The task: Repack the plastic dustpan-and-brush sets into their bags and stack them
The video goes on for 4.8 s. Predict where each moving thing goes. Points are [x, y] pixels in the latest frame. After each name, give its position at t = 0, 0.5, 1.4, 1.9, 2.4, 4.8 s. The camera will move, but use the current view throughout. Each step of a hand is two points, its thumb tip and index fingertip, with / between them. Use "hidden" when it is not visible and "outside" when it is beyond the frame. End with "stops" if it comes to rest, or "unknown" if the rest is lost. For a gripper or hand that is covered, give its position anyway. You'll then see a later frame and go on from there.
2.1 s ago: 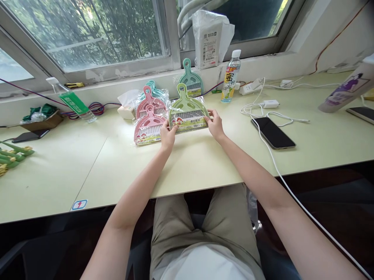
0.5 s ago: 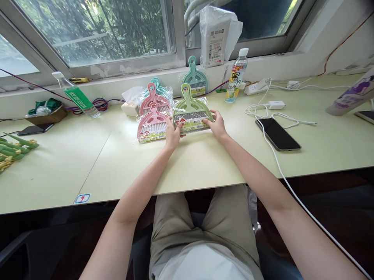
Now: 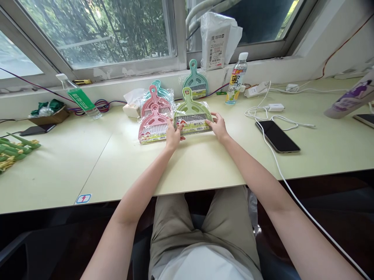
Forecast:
green dustpan-and-brush set in clear bag: [192, 116] [192, 114] [191, 112] [195, 112] [196, 115] [153, 121]
left hand: [183, 124]/[176, 118] [184, 123]/[176, 119] [178, 122]/[174, 117] [172, 116]/[170, 115] [154, 142]/[154, 135] [150, 135]/[132, 118]
right hand: [204, 119]/[208, 114] [206, 116]/[208, 113] [204, 116]/[207, 113] [210, 116]/[213, 113] [211, 121]/[212, 116] [172, 123]/[170, 117]

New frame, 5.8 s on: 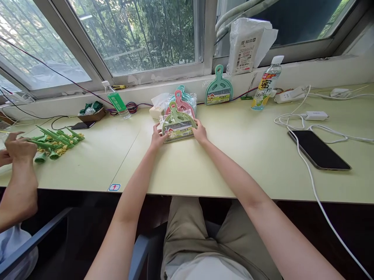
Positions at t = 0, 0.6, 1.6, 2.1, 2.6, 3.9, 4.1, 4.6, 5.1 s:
left hand: [169, 135]/[161, 123] [165, 131]/[160, 122] [171, 134]/[160, 122] [167, 133]/[161, 123] [182, 138]/[183, 137] [180, 138]/[180, 138] [178, 141]/[181, 133] [173, 139]/[177, 130] [176, 140]/[181, 132]
right hand: [193, 128]/[193, 119] [193, 128]/[193, 120] [184, 133]/[177, 130] [192, 131]/[187, 131] [193, 132]/[188, 131] [186, 134]/[181, 135] [188, 133]/[183, 133] [192, 131]/[185, 131] [194, 128]/[191, 129]

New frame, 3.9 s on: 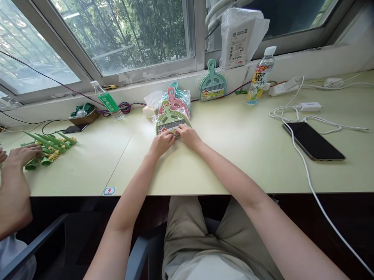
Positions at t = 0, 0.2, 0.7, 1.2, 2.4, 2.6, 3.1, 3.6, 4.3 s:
left hand: [174, 137]/[175, 137] [173, 140]/[175, 132] [167, 139]/[171, 129] [170, 139]/[175, 131] [172, 136]/[172, 140] [172, 136]/[172, 138] [168, 138]/[168, 139] [169, 137]/[167, 137] [161, 133]/[160, 131]
right hand: [180, 133]/[176, 133] [182, 131]/[177, 132] [186, 129]/[180, 130] [188, 126]/[185, 127] [182, 136]/[183, 135] [183, 134]/[183, 134] [183, 132]/[182, 133] [183, 132]/[181, 130] [181, 135]/[175, 133]

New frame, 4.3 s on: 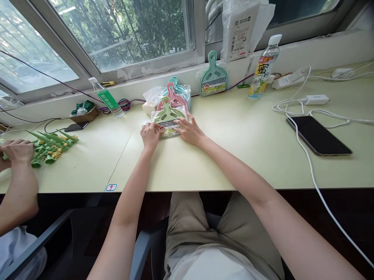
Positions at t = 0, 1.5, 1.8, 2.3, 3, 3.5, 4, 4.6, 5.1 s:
left hand: [161, 130]/[160, 128] [176, 136]/[180, 130] [176, 137]/[180, 130] [176, 137]/[180, 132] [173, 136]/[175, 137] [168, 137]/[169, 137] [166, 137]/[163, 127] [174, 136]/[178, 130] [172, 136]/[173, 130]
right hand: [181, 132]/[175, 130] [187, 127]/[184, 126] [186, 128]/[179, 123] [183, 133]/[174, 127] [182, 132]/[178, 130] stops

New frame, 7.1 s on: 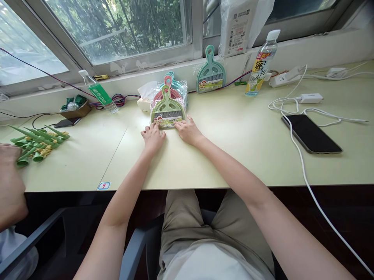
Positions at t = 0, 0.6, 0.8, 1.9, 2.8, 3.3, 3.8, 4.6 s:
left hand: [163, 132]/[160, 125] [159, 132]/[158, 122] [159, 132]/[158, 122] [162, 131]/[158, 123] [164, 132]/[166, 122] [167, 133]/[172, 124] [167, 133]/[171, 123] [164, 132]/[164, 121]

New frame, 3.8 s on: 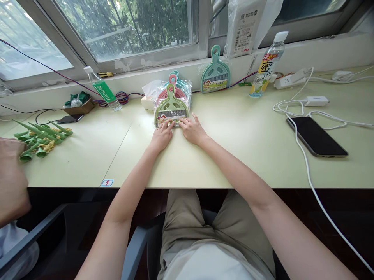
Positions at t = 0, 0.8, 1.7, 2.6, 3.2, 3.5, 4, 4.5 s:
left hand: [171, 132]/[175, 122] [168, 131]/[168, 120] [165, 130]/[164, 120] [166, 131]/[170, 121] [168, 131]/[175, 122] [170, 130]/[176, 123] [170, 131]/[176, 122] [167, 131]/[169, 124]

